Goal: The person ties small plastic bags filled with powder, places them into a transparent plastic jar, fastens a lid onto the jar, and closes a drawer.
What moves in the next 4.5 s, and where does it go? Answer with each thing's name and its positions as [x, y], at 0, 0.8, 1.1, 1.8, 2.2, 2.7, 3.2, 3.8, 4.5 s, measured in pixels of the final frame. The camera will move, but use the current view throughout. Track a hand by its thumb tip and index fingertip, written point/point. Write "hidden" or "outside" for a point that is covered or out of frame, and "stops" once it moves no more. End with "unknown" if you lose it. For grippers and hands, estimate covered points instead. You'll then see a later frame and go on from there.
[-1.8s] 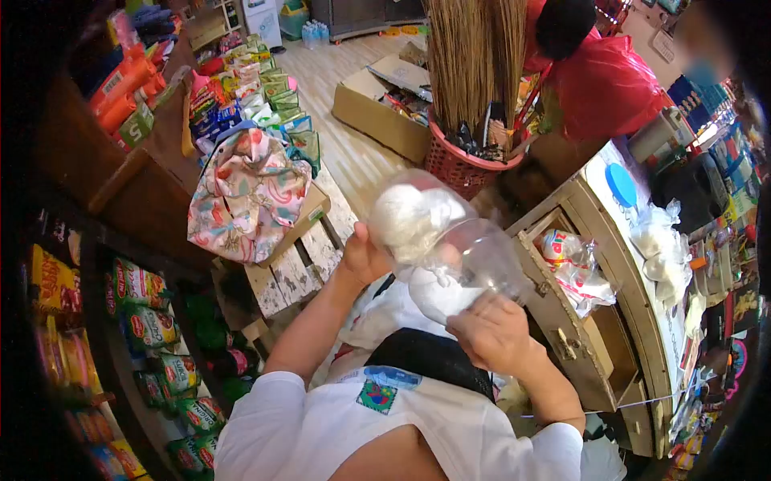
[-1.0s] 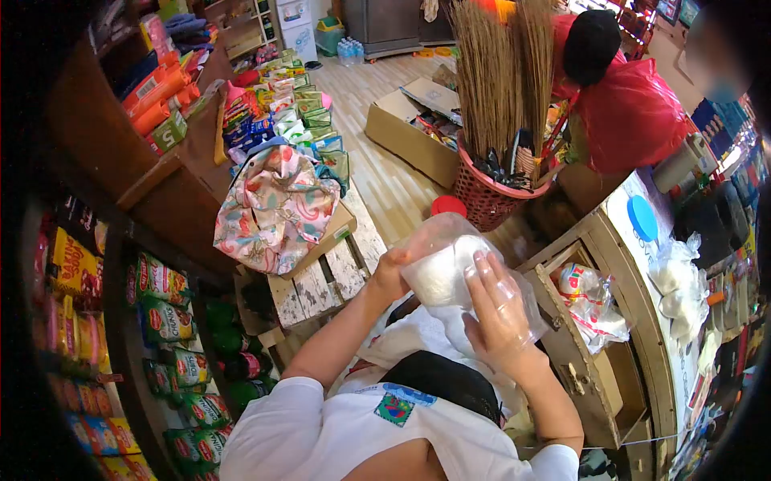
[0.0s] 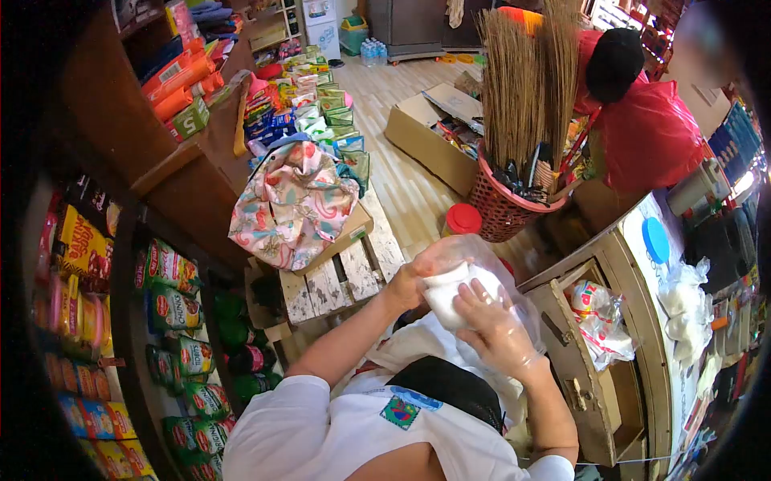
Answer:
transparent plastic jar: [477, 297] [494, 293] [489, 286] [488, 277] [505, 281] [516, 298] [514, 317] [569, 345] [610, 330]
small knotted bag of white powder: [458, 296] [466, 297] [469, 283] [491, 283] [502, 288] [510, 294] [500, 311] [560, 344] [600, 322]
small knotted bag of white powder: hidden hidden hidden [457, 276] [467, 286] [475, 297] [467, 310] [532, 336] [575, 318]
left hand: [430, 268]/[465, 240] [435, 247]/[478, 233] [413, 252]/[456, 228] [419, 246]/[460, 219] [427, 247]/[469, 227] [448, 257]/[485, 237] [446, 272]/[480, 253] [533, 284]/[550, 271] [581, 254]/[593, 265]
right hand: [462, 336]/[458, 302] [478, 327]/[451, 282] [475, 325]/[456, 296] [615, 340]/[618, 309] [668, 318]/[674, 276] [585, 356]/[572, 343] [509, 348]/[513, 318] [567, 386]/[573, 364] [603, 369]/[610, 355]

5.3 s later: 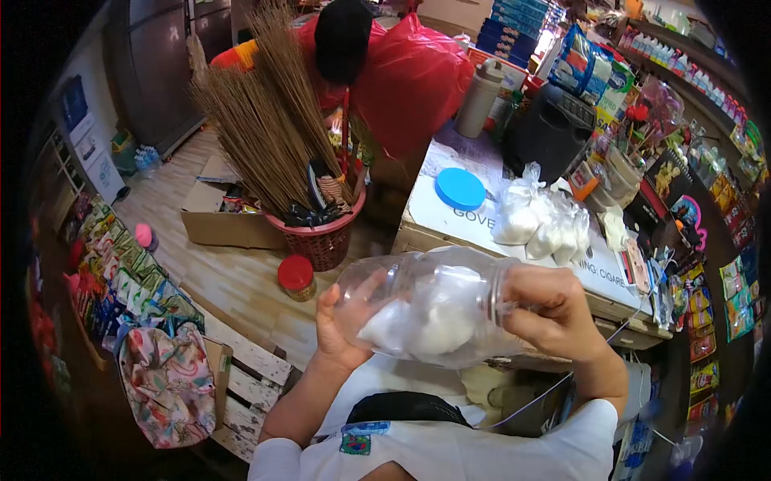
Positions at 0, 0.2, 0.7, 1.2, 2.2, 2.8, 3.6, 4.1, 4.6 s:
transparent plastic jar: [424, 307] [430, 315] [423, 317] [414, 311] [393, 300] [414, 328] [390, 315] [380, 315] [398, 329]
small knotted bag of white powder: [443, 315] [469, 332] [471, 330] [557, 269] [511, 174] stops
small knotted bag of white powder: [416, 315] [415, 315] [413, 316] [412, 316] [392, 301] [403, 320] [554, 189] [486, 160] [487, 167]
small knotted bag of white powder: [388, 327] [399, 335] [389, 340] [378, 337] [361, 331] [360, 342] [362, 344] [351, 345] [354, 337]
left hand: [330, 285]/[385, 269] [333, 292]/[394, 281] [319, 305]/[376, 282] [308, 308]/[364, 281] [289, 313]/[340, 277] [310, 352]/[331, 282] [289, 320]/[343, 293] [277, 327]/[324, 292] [287, 338]/[321, 277]
right hand: [503, 314]/[493, 309] [527, 309]/[523, 305] [536, 348]/[526, 342] [604, 209]/[617, 179] [520, 163]/[510, 155] [455, 331]/[423, 320] [561, 138]/[552, 140] [501, 137]/[506, 136] [484, 353]/[446, 334]

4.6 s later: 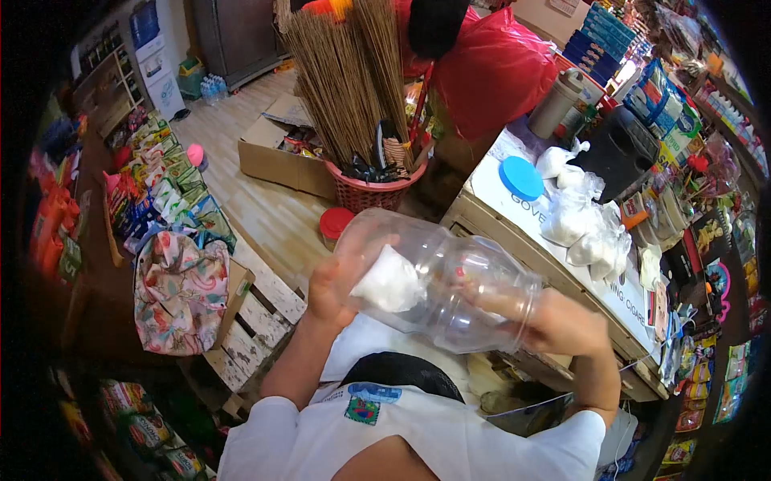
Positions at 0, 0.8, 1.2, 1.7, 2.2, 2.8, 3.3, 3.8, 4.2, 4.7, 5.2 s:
transparent plastic jar: [436, 283] [434, 295] [388, 275] [356, 308] [390, 267] [398, 293] [390, 289] [257, 159] [260, 160] [356, 218] [390, 262]
small knotted bag of white powder: [390, 281] [463, 322] [553, 224] [542, 146] stops
small knotted bag of white powder: [566, 221] [566, 221] [566, 221] [566, 221] [566, 221] [566, 221] [566, 221] [566, 221] [566, 221] [566, 221] [590, 219]
left hand: [329, 259]/[375, 216] [332, 263]/[383, 238] [294, 252]/[359, 235] [271, 243]/[343, 226] [272, 246]/[335, 212] [298, 278]/[341, 220] [301, 277]/[337, 224] [276, 183]/[256, 131] [288, 185]/[288, 138] [254, 209]/[303, 194] [294, 238]/[348, 227]
right hand: [507, 332]/[480, 300] [518, 327]/[511, 315] [605, 164]/[595, 175] [567, 131]/[566, 133] [543, 220]/[541, 228] [395, 302]/[333, 259] [382, 312]/[349, 288] [433, 277]/[425, 266] [505, 281]/[498, 253] [571, 252]/[558, 216] [605, 214]/[583, 194]

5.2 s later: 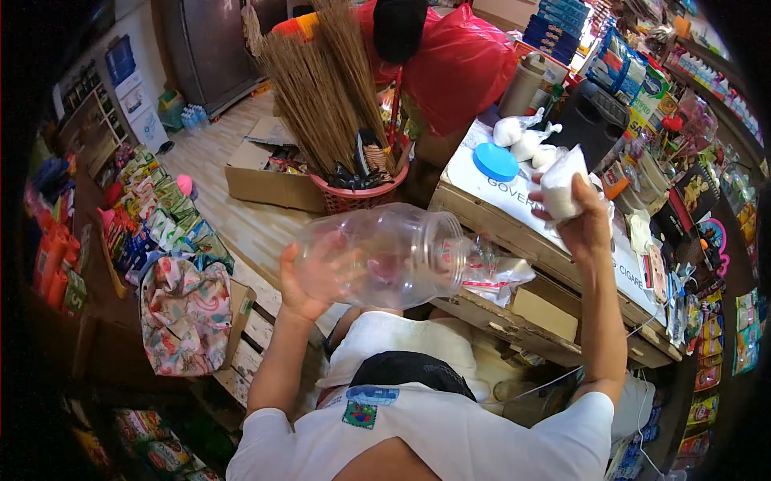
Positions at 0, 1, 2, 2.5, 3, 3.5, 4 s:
transparent plastic jar: [379, 256] [424, 307] [423, 318] [424, 313] [423, 317] [413, 310] [413, 312]
small knotted bag of white powder: [561, 186] [382, 313] [374, 329] [375, 322] [383, 332] [370, 314] [372, 328]
left hand: [287, 244]/[336, 229] [354, 269]/[383, 265] [350, 285]/[374, 282] [346, 285]/[379, 282] [352, 288]/[388, 292] [338, 282]/[376, 287] [345, 285]/[382, 288]
right hand: [573, 178]/[552, 166] [397, 316]/[374, 306] [404, 323]/[382, 317] [396, 323]/[373, 307] [398, 332]/[369, 323] [399, 319]/[388, 294] [384, 321]/[366, 323]

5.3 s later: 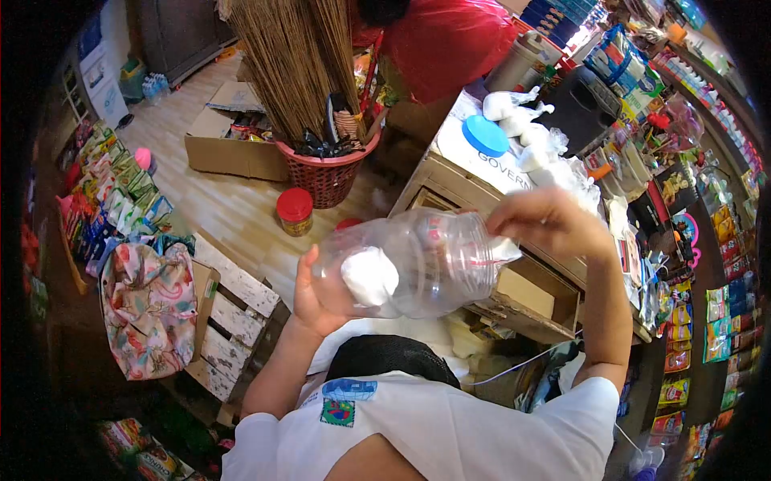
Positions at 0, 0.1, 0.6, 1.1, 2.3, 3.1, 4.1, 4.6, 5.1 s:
transparent plastic jar: [405, 265] [408, 263] [405, 310] [402, 264] [406, 290] [410, 284] [410, 262] [411, 263] [407, 272]
small knotted bag of white powder: [370, 275] [373, 274] [372, 295] [368, 275] [354, 303] [365, 307] [381, 282] [385, 282] [377, 288]
small knotted bag of white powder: [537, 156] [537, 156] [535, 157] [571, 146] [363, 287] [360, 272] [359, 258] [362, 257] [354, 262]
small knotted bag of white powder: [556, 205] [556, 205] [556, 205] [556, 205] [556, 205] [556, 205] [556, 205] [590, 185] [511, 248]
left hand: [307, 245]/[365, 242] [308, 244]/[365, 240] [295, 267]/[359, 248] [300, 252]/[354, 237] [318, 267]/[361, 255] [322, 269]/[362, 251] [314, 255]/[370, 245] [316, 251]/[370, 240] [312, 257]/[366, 244]
right hand: [513, 241]/[491, 227] [536, 184]/[524, 162] [533, 156]/[524, 151] [594, 145]/[562, 134] [362, 290]/[358, 274] [397, 301]/[379, 295] [564, 217]/[551, 198] [609, 179]/[585, 169] [502, 282]/[502, 227]

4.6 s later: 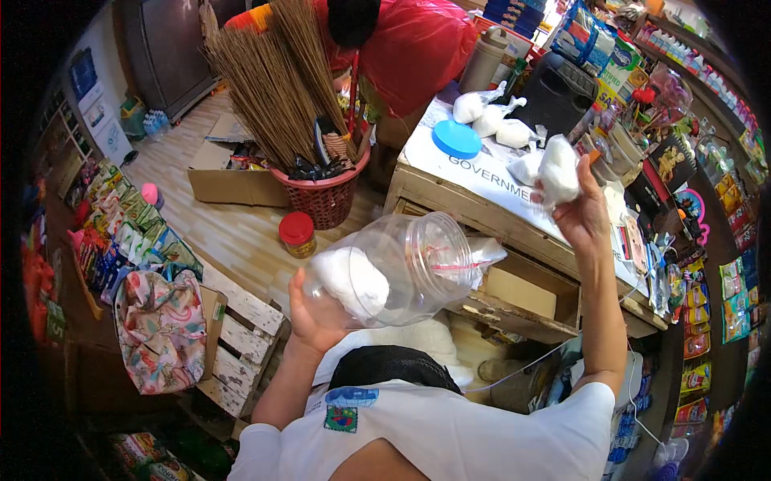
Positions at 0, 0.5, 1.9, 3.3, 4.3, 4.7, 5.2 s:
transparent plastic jar: [388, 272] [381, 281] [384, 302] [366, 301] [380, 286] [384, 289] [368, 292]
small knotted bag of white powder: [364, 292] [353, 298] [340, 288] [356, 303] [353, 300] [358, 302] [341, 306]
small knotted bag of white powder: [340, 269] [330, 274] [329, 304] [330, 290] [334, 281] [334, 284] [316, 288]
small knotted bag of white powder: [558, 171] [464, 245] [339, 322] [324, 318] [325, 312] [335, 318] [322, 321]
small knotted bag of white powder: [526, 168] [526, 168] [526, 168] [526, 167] [480, 242] [453, 245] [427, 269]
left hand: [295, 267]/[348, 253] [290, 272]/[343, 257] [306, 284]/[351, 279] [279, 287]/[343, 268] [283, 284]/[338, 264] [292, 286]/[343, 270] [280, 294]/[325, 270]
right hand: [581, 161]/[556, 156] [459, 282]/[458, 227] [361, 312]/[361, 305] [527, 179]/[518, 168] [471, 242]/[466, 205] [431, 267]/[445, 226] [410, 279]/[417, 246]

